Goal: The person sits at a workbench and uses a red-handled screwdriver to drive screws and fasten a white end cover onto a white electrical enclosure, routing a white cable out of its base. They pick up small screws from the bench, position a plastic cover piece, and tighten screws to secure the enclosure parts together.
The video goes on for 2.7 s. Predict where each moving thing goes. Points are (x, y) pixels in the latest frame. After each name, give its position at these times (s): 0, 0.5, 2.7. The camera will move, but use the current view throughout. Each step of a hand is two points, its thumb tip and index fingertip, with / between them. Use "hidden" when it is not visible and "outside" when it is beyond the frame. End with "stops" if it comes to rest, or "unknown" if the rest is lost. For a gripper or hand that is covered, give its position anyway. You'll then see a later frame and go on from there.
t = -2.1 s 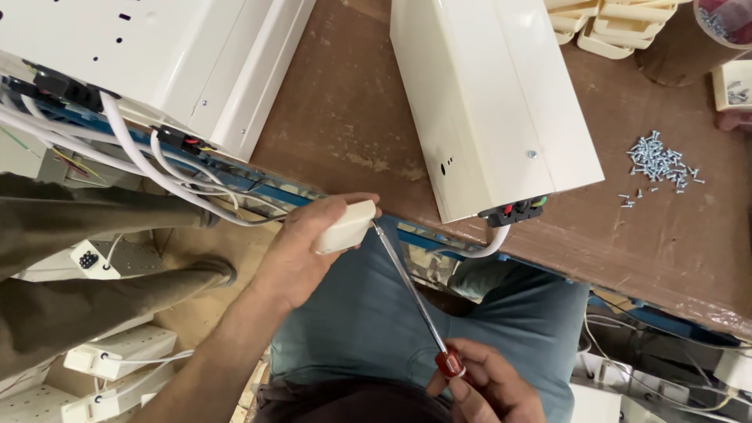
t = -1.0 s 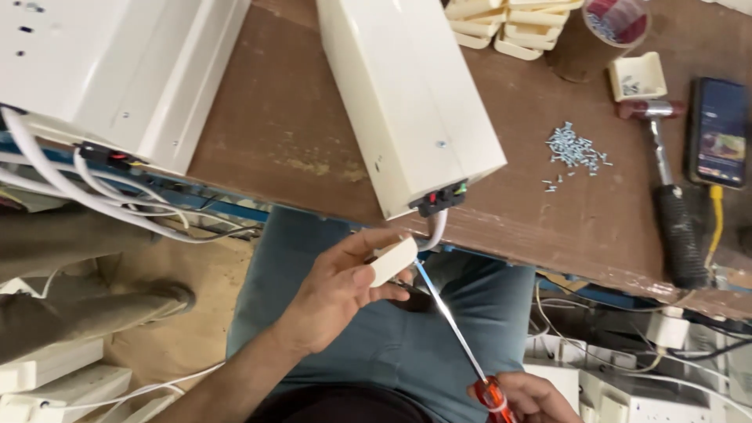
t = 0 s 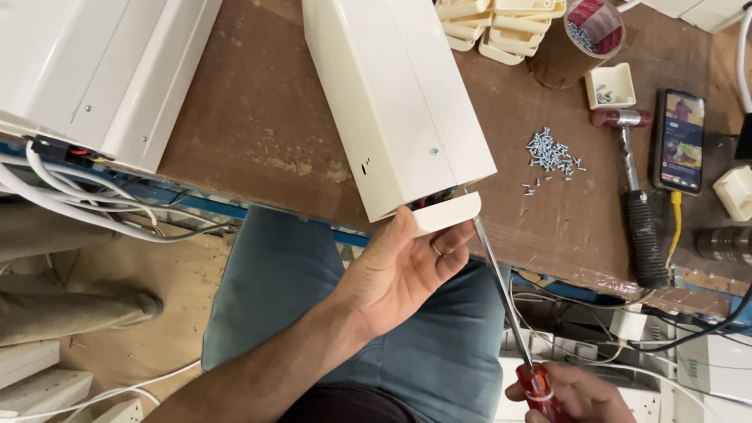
red-handled screwdriver: (516, 329) (536, 326) (483, 331)
cream plastic end cover: (445, 214) (454, 208) (429, 213)
left hand: (401, 209)/(446, 194) (405, 215)/(455, 199) (476, 262)/(497, 274)
right hand: (548, 403)/(545, 368) (551, 374)/(592, 364) (472, 405)/(484, 384)

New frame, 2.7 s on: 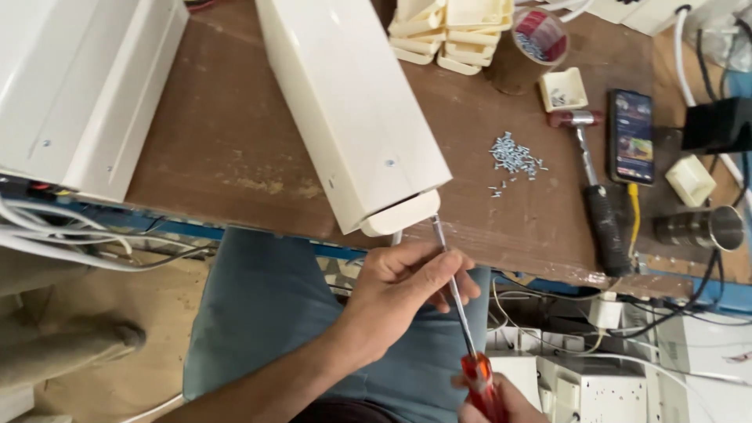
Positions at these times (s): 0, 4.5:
red-handled screwdriver: (464, 327) (437, 333)
left hand: (448, 258)/(469, 268) (372, 219)/(400, 222)
right hand: (460, 402)/(471, 380) (461, 395)/(450, 383)

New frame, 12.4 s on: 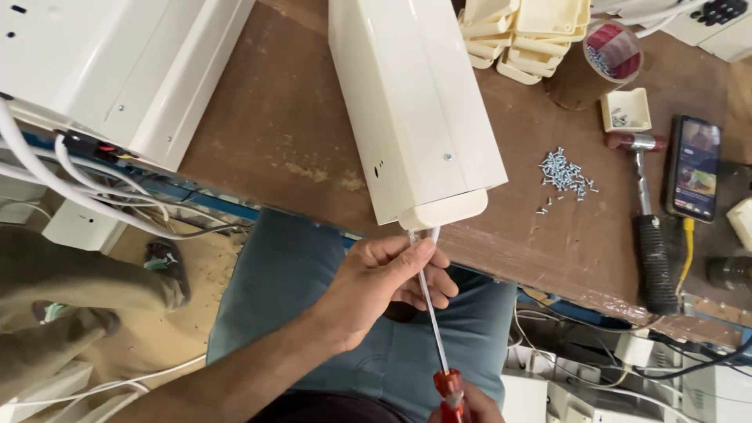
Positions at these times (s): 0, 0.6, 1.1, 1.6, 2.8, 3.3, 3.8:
red-handled screwdriver: (437, 337) (441, 338) (429, 332) (486, 321) (499, 314) (501, 316) (499, 322)
left hand: (422, 243)/(442, 266) (424, 242)/(444, 264) (422, 250)/(447, 270) (481, 229)/(513, 251) (485, 226)/(509, 254) (484, 227)/(511, 251) (478, 221)/(507, 244)

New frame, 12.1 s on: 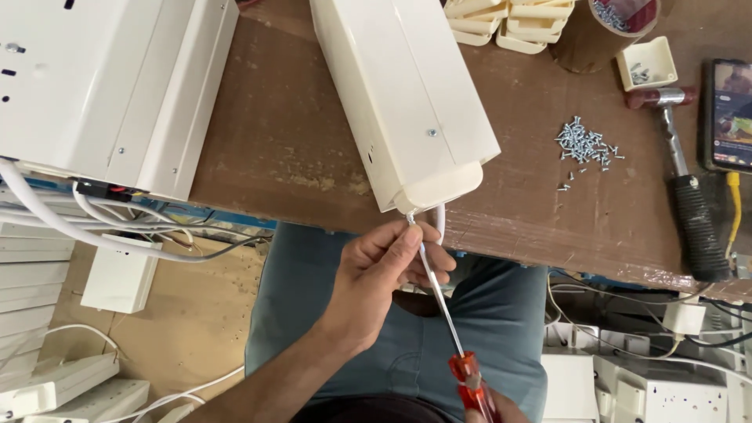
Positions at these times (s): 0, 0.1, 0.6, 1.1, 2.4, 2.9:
red-handled screwdriver: (450, 324) (449, 325) (464, 321) (455, 326) (454, 323) (520, 314)
left hand: (408, 233)/(435, 238) (414, 230)/(436, 235) (432, 230)/(441, 237) (423, 233)/(444, 237) (434, 242)/(451, 253) (482, 213)/(510, 222)
right hand: (477, 388)/(494, 367) (449, 398)/(464, 376) (472, 404)/(485, 368) (477, 383)/(466, 373) unknown

